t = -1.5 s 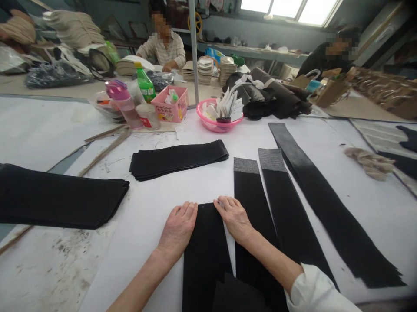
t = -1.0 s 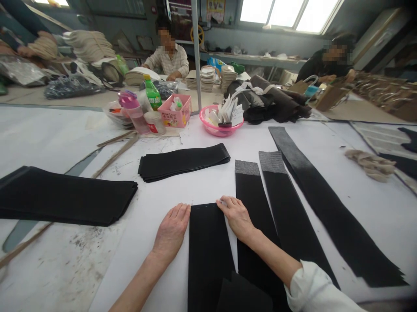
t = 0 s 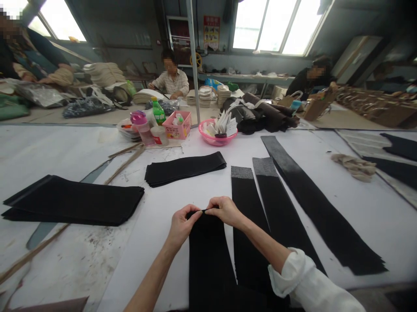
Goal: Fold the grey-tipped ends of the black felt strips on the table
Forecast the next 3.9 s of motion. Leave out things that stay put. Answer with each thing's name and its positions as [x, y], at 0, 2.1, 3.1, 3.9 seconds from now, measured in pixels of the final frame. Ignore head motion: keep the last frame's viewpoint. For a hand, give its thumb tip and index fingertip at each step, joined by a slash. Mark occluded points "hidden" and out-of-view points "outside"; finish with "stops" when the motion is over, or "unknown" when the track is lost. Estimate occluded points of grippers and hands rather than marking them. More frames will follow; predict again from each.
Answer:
black felt strip with folded end: [211, 264] [183, 178] [186, 171] [185, 172]
left hand: [201, 212]/[201, 215] [158, 176]/[157, 176] [158, 167]/[152, 161] [220, 245]/[225, 244]
right hand: [206, 211]/[209, 213] [228, 158]/[228, 164] [229, 159]/[230, 161] [278, 304]/[257, 274]

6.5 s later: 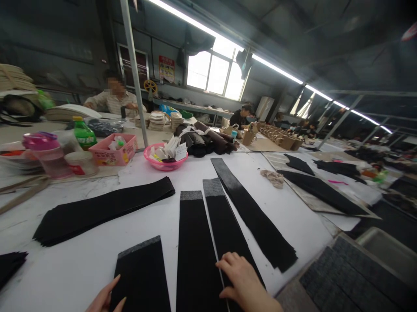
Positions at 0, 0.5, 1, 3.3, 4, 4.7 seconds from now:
grey-tipped black felt strip: [228, 232] [228, 232] [225, 229] [189, 296] outside outside
right hand: [221, 302]/[214, 268] [253, 308]/[241, 287] [256, 274]/[255, 281] [182, 232]/[180, 232] [156, 247]/[162, 252] [158, 242]/[162, 245]

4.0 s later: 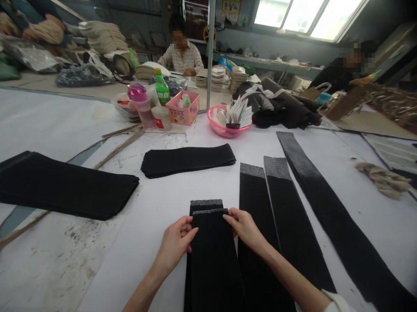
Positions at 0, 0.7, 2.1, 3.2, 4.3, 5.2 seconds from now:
grey-tipped black felt strip: [215, 267] [210, 250] [210, 248] [209, 247] [210, 252] [208, 256]
left hand: [199, 227]/[196, 221] [196, 213]/[192, 218] [194, 211]/[189, 222] [195, 212]/[190, 222] [192, 212]/[193, 207] [194, 216]/[202, 206]
right hand: [224, 217]/[230, 224] [222, 210]/[226, 215] [222, 207]/[225, 215] [222, 207]/[225, 214] [221, 207]/[225, 215] [222, 211]/[216, 204]

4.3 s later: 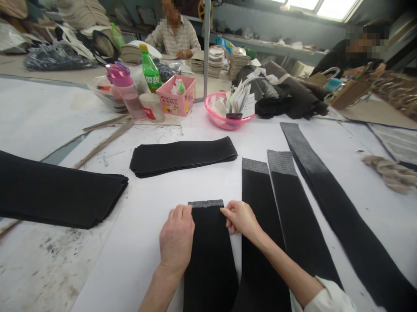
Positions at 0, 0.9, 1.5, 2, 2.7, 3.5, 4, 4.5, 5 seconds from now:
grey-tipped black felt strip: [211, 260] [209, 266] [208, 269] [208, 265] [208, 264] [208, 262] [208, 261] [210, 263] [210, 266]
left hand: [189, 217]/[191, 211] [193, 221]/[201, 210] [192, 222]/[203, 210] [193, 208]/[197, 208] [195, 209]/[197, 208] [193, 213]/[198, 206] [192, 214]/[197, 207] [192, 216]/[199, 206] [196, 218]/[205, 206]
right hand: [223, 210]/[226, 218] [224, 214]/[217, 207] [213, 207]/[210, 203] [207, 205]/[209, 202] [207, 207]/[203, 205] [209, 208]/[201, 205] [208, 209]/[201, 205] [209, 209]/[201, 205] [216, 209]/[212, 207]

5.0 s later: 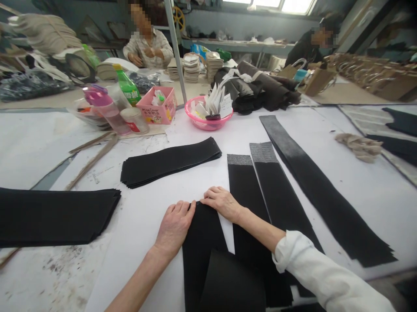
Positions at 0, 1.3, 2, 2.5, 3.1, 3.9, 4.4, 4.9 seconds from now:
left hand: [187, 214]/[195, 202] [197, 211]/[206, 201] [199, 210]/[209, 199] [199, 211]/[210, 199] [200, 210]/[210, 199] [187, 214]/[192, 202] [177, 218]/[183, 205] [174, 219]/[181, 206]
right hand: [205, 203]/[202, 202] [212, 201]/[210, 201] [215, 199]/[214, 199] [219, 199]/[212, 200] [218, 201]/[212, 199] [215, 203]/[207, 198] [215, 202]/[206, 198] [214, 205]/[202, 198]

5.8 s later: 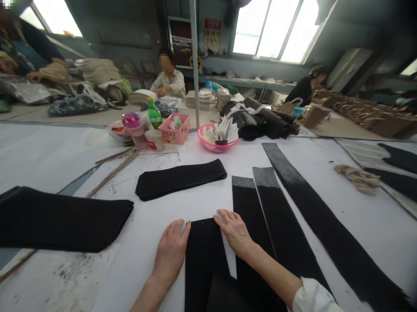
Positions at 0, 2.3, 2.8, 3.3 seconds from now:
grey-tipped black felt strip: [207, 267] [179, 179] stops
left hand: [181, 236]/[189, 224] [151, 173]/[145, 170] [161, 194]/[158, 188] [218, 263]/[223, 258]
right hand: [223, 224]/[214, 217] [224, 167]/[226, 169] [242, 224]/[241, 221] outside

